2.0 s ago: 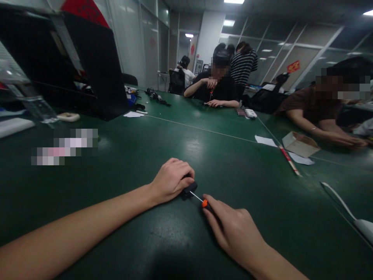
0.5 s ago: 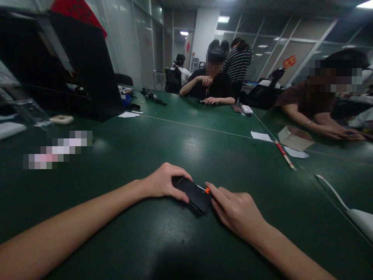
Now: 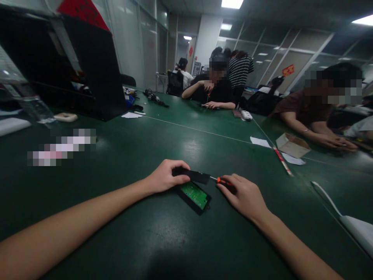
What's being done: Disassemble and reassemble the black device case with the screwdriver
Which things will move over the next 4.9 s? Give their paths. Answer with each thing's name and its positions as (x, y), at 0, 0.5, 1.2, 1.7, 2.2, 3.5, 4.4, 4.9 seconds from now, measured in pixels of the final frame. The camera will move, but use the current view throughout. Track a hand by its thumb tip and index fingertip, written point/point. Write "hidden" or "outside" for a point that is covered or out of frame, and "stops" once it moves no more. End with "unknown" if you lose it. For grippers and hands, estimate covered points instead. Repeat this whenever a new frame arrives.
orange and black screwdriver: (220, 180) (215, 183) (227, 190) stops
black device case with green circuit board: (194, 195) (194, 195) (192, 187) (217, 191) (217, 188) (216, 191) (211, 198) (212, 207)
flat black case cover: (193, 176) (176, 148) (168, 152) (182, 166) (196, 177) (206, 186) (208, 196) (209, 205)
left hand: (192, 179)/(190, 173) (171, 141)/(182, 154) (166, 145)/(175, 146) (181, 163)/(191, 163) (198, 182)/(206, 172) (207, 196)/(209, 177) (210, 220)/(212, 179) (208, 224)/(214, 181)
right hand: (221, 185)/(221, 180) (219, 183)/(218, 180) (194, 191)/(198, 179) (225, 185)/(214, 174) (222, 189)/(227, 166) (217, 193)/(231, 169) (215, 194)/(207, 181) (221, 192)/(214, 185)

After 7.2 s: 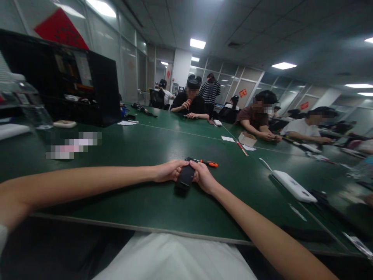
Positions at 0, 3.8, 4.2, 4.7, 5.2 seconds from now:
orange and black screwdriver: (205, 162) hidden (205, 160) (213, 147) (208, 150)
black device case with green circuit board: (186, 177) (195, 157) (186, 158) (183, 156) (184, 156)
flat black case cover: (186, 175) (195, 155) (186, 156) stops
left hand: (191, 162)/(193, 172) (197, 145)/(195, 147) (193, 148)/(191, 151) (192, 149)/(187, 149) (192, 149)/(187, 149)
right hand: (190, 161)/(187, 166) (201, 153)/(206, 160) (212, 164)/(208, 162) (226, 155)/(224, 150) (220, 155)/(218, 151)

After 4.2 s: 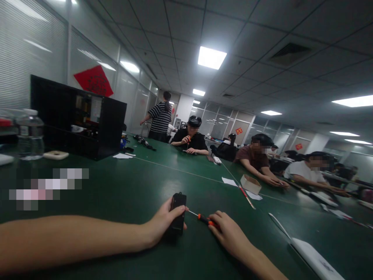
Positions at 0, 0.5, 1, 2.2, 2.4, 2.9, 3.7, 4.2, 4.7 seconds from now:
orange and black screwdriver: (201, 217) (210, 214) (205, 216) (197, 215) (193, 211) (197, 212) (198, 212) (199, 212) (201, 211)
black device case with green circuit board: (177, 215) (175, 210) (176, 210) (173, 208) (174, 212) stops
flat black case cover: (178, 212) (176, 208) (176, 208) (174, 206) (174, 209) stops
left hand: (186, 203)/(185, 203) (186, 202)/(180, 199) (186, 202)/(180, 200) (183, 202)/(178, 198) (182, 202)/(181, 200) (182, 202)/(180, 200) (183, 201)/(181, 199) (184, 203)/(182, 200) (185, 205)/(182, 202)
right hand: (210, 223)/(206, 219) (228, 224)/(225, 215) (219, 221)/(218, 213) (205, 221)/(199, 219) (198, 211)/(197, 196) (197, 215)/(214, 197) (194, 217)/(210, 198) (196, 214)/(213, 198) (197, 213)/(215, 194)

